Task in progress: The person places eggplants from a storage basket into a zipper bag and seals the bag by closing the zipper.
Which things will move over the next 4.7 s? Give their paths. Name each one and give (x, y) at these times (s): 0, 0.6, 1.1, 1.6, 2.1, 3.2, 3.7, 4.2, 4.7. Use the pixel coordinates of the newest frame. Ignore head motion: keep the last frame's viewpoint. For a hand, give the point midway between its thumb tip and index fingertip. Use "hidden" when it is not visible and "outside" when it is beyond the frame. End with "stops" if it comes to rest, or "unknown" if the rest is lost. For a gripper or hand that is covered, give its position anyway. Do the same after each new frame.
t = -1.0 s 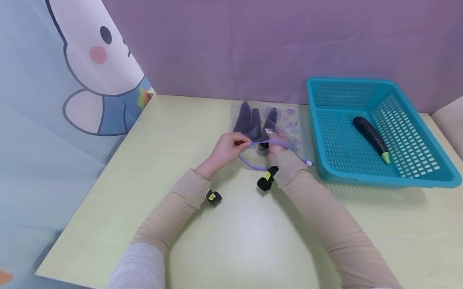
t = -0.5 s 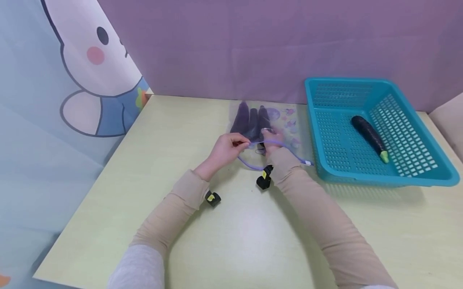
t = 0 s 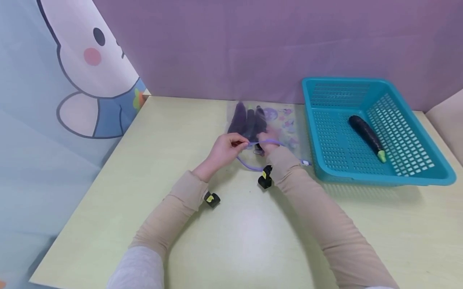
right hand: (259, 130) (261, 129) (264, 127) (254, 135) (257, 151) (256, 164) (262, 161) (268, 161) (272, 158)

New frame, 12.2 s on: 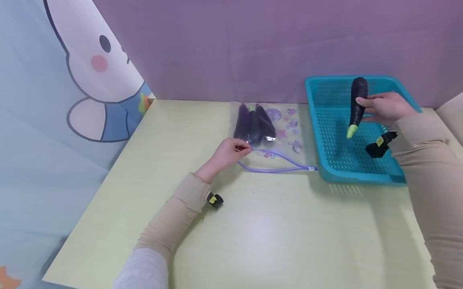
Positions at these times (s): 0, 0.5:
slender eggplant with green stem: (357, 105) (347, 98)
right hand: (364, 95) (354, 87)

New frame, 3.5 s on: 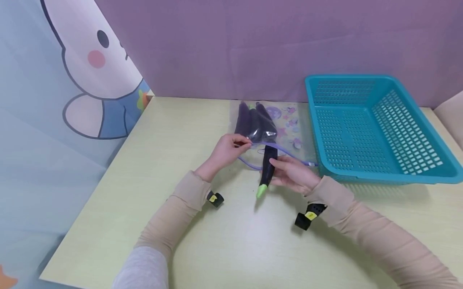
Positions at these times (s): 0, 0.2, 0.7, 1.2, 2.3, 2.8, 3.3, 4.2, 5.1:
slender eggplant with green stem: (268, 167) (271, 159) (273, 151) (278, 141) (279, 131) (279, 127) stops
left hand: (250, 145) (250, 146) (250, 146) (251, 147) (252, 148) (251, 148) (251, 148) (250, 148) (250, 160)
right hand: (266, 160) (269, 154) (275, 149) (280, 140) unknown

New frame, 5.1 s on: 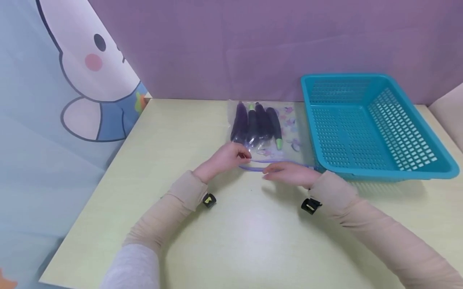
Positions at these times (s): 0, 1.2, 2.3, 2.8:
clear zipper bag with purple seal: (268, 135) (266, 126) stops
left hand: (249, 160) (242, 142) (251, 140) (291, 140)
right hand: (263, 175) (291, 150) (306, 148) (305, 145)

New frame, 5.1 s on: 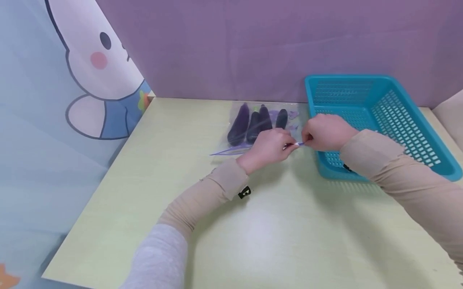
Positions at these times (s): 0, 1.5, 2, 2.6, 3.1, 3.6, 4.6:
left hand: (297, 147) (268, 150) (261, 151) (252, 154) (243, 155) (233, 155) (222, 155)
right hand: (304, 146) (307, 146) (310, 147) (311, 148) stops

